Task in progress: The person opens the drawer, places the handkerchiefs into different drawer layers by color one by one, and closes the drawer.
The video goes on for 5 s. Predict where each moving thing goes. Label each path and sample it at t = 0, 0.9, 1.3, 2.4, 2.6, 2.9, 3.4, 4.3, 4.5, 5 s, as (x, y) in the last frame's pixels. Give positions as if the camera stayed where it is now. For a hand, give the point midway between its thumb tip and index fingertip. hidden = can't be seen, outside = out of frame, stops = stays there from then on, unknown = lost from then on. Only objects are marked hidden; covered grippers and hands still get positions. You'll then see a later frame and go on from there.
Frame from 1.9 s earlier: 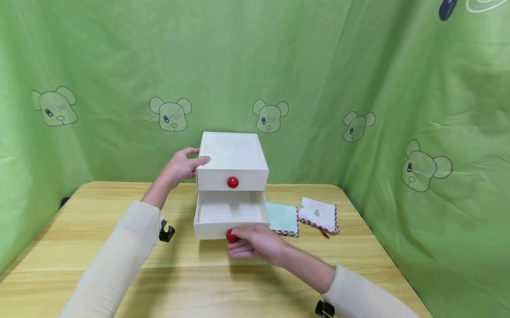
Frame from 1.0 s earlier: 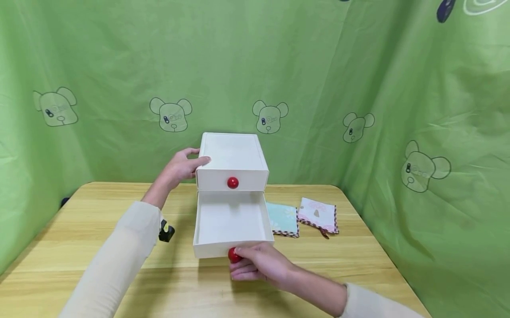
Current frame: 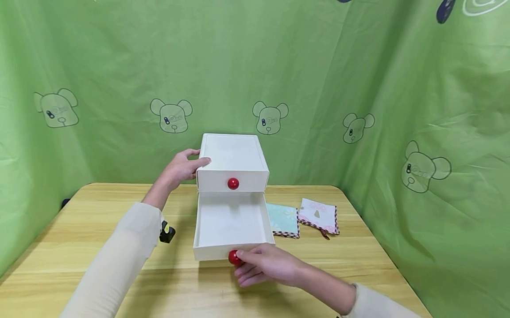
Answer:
right hand: (248, 259) (282, 213) (299, 188) (340, 197) (344, 202) (347, 208) (346, 215) (345, 219) stops

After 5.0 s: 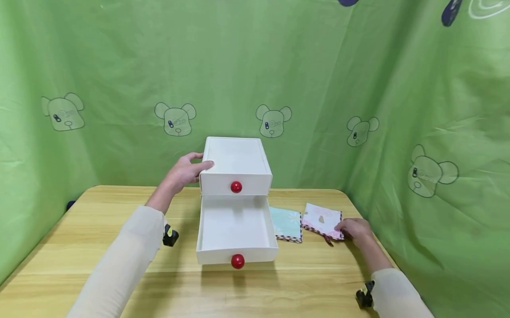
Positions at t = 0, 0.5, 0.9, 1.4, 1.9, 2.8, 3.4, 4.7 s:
pink handkerchief with checkered trim: (323, 221) (322, 223) (323, 224) (322, 223) (322, 223) (324, 226) (327, 220) (286, 201)
right hand: (351, 225) (350, 224) (350, 225) (348, 226) (347, 225) (348, 223) (346, 209) (312, 186)

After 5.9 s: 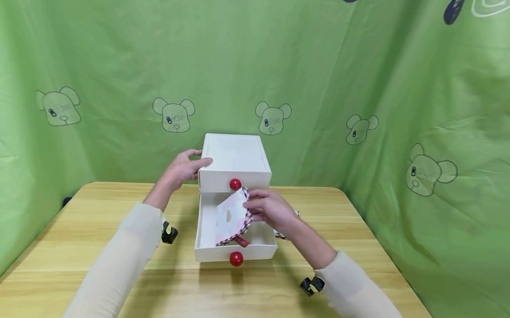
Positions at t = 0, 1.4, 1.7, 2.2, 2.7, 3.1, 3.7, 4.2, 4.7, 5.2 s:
white drawer with red knob: (235, 249) (235, 249) (235, 249) (235, 249) (235, 249) (235, 249) (237, 249) (236, 242) (235, 228) (234, 214)
right hand: (255, 201) (265, 206) (269, 200) (264, 221) (261, 252) (259, 261) (248, 261) (246, 255) (245, 240) (244, 223)

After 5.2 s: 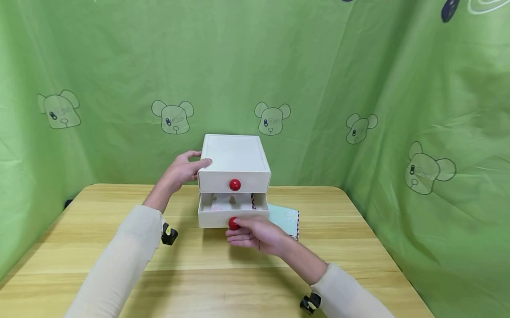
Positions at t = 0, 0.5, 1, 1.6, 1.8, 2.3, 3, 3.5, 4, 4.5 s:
white drawer with red knob: (233, 215) (233, 205) stops
right hand: (244, 223) (244, 209) (245, 203) (245, 203) (245, 204) (248, 219) (243, 220) stops

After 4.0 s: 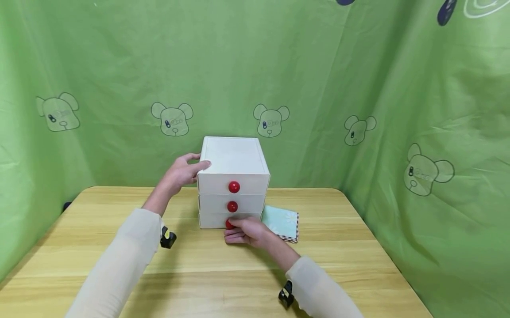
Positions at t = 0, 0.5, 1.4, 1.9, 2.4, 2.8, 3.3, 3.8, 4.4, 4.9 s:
white drawer with red knob: (229, 221) (230, 221) (230, 222) (230, 228) (230, 233) (231, 235) (230, 241) (230, 247) stops
right hand: (241, 222) (240, 222) (241, 225) (241, 235) (241, 243) (241, 249) (240, 259) (240, 271) (239, 276) (240, 276)

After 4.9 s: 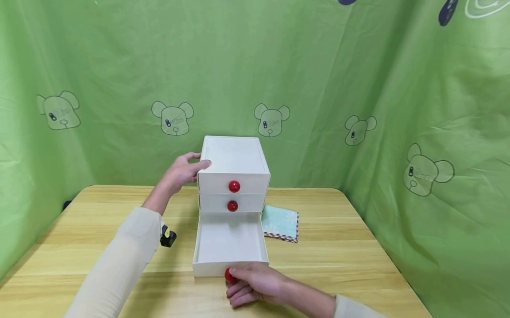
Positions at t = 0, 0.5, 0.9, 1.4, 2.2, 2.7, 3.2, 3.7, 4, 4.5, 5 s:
right hand: (240, 275) (250, 271) (267, 227) (288, 194) (306, 206) (307, 215) (306, 220) (307, 222) (311, 225) (307, 221) (307, 221)

